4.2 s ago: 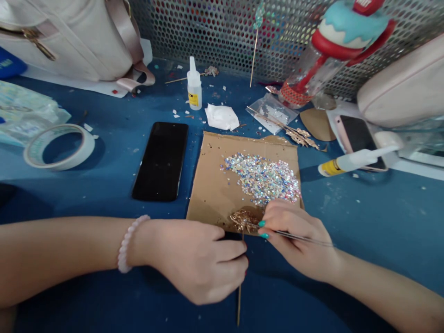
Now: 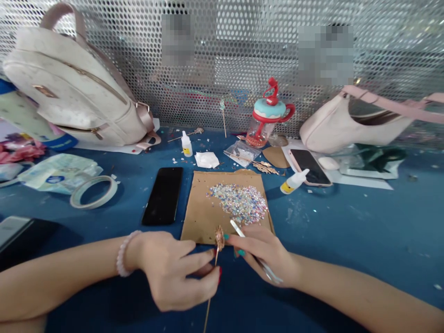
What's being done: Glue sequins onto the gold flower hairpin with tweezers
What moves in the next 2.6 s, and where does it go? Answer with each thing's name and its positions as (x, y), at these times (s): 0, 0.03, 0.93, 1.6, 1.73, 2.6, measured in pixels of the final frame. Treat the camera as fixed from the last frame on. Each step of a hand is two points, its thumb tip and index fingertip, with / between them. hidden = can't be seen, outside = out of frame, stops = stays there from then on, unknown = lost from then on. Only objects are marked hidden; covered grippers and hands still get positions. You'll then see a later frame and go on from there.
metal tweezers: (255, 253) (255, 253) (260, 244) (279, 231) (279, 223) (264, 219)
left hand: (204, 296)/(212, 275) (204, 295)/(212, 275) (202, 292)/(215, 277) (208, 276)/(216, 272) (208, 276)/(216, 272) (209, 272)/(219, 270)

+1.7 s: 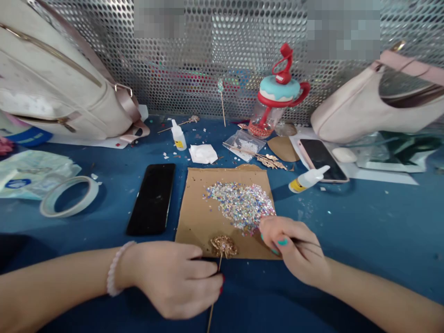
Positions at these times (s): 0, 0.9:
metal tweezers: (295, 240) (273, 231)
right hand: (278, 234)/(279, 251) (260, 226)/(252, 228)

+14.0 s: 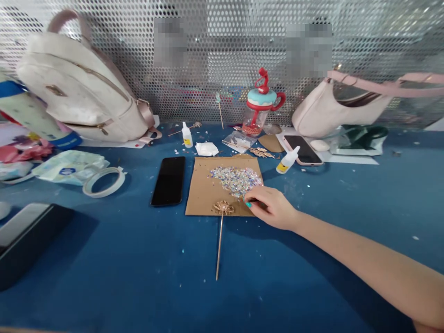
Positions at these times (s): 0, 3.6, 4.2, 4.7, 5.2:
metal tweezers: (257, 203) (270, 196) (262, 196) stops
right hand: (252, 202)/(247, 205) (260, 192)/(256, 190) (257, 194)/(253, 192) stops

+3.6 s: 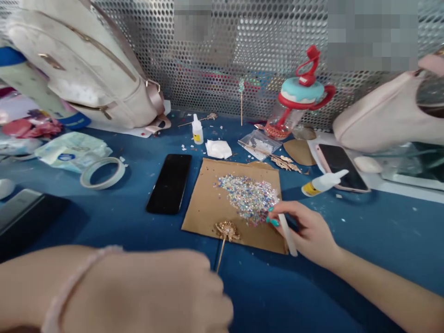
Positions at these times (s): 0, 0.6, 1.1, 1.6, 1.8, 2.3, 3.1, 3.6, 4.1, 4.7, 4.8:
gold flower hairpin: (225, 239) (225, 239) (225, 239) (225, 239) (225, 239) (225, 239) (225, 239) (225, 239) (230, 248) stops
metal tweezers: (287, 232) (277, 229) (276, 231) (276, 232) (277, 234) (279, 237) (292, 225) (299, 223) (305, 215) (302, 210) (298, 218)
right hand: (274, 221)/(270, 218) (270, 223)/(264, 221) (271, 224)/(263, 223) (271, 224)/(262, 223) (271, 224)/(262, 224) (272, 223)/(262, 222) (282, 223)/(268, 216) (281, 215)/(274, 209) (284, 209)/(282, 207) (285, 210)/(281, 215) (282, 217)/(278, 222)

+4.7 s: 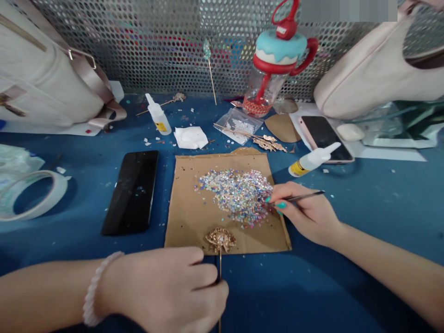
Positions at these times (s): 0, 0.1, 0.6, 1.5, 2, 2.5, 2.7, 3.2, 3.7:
metal tweezers: (295, 198) (292, 209) (282, 218) (268, 196) (242, 172) (256, 183) (269, 188) stops
left hand: (211, 311)/(218, 299) (211, 310)/(220, 298) (215, 305)/(220, 295) (215, 299)/(215, 297) (214, 309)/(219, 299) (214, 305)/(221, 294) (213, 299)/(223, 292) stops
right hand: (275, 200)/(271, 207) (274, 210)/(270, 216) (265, 214)/(261, 220) (261, 194)/(252, 193) (234, 175)/(229, 175) (246, 187)/(241, 187) (257, 195)/(251, 196) (255, 189)/(249, 190) (255, 191)/(250, 192)

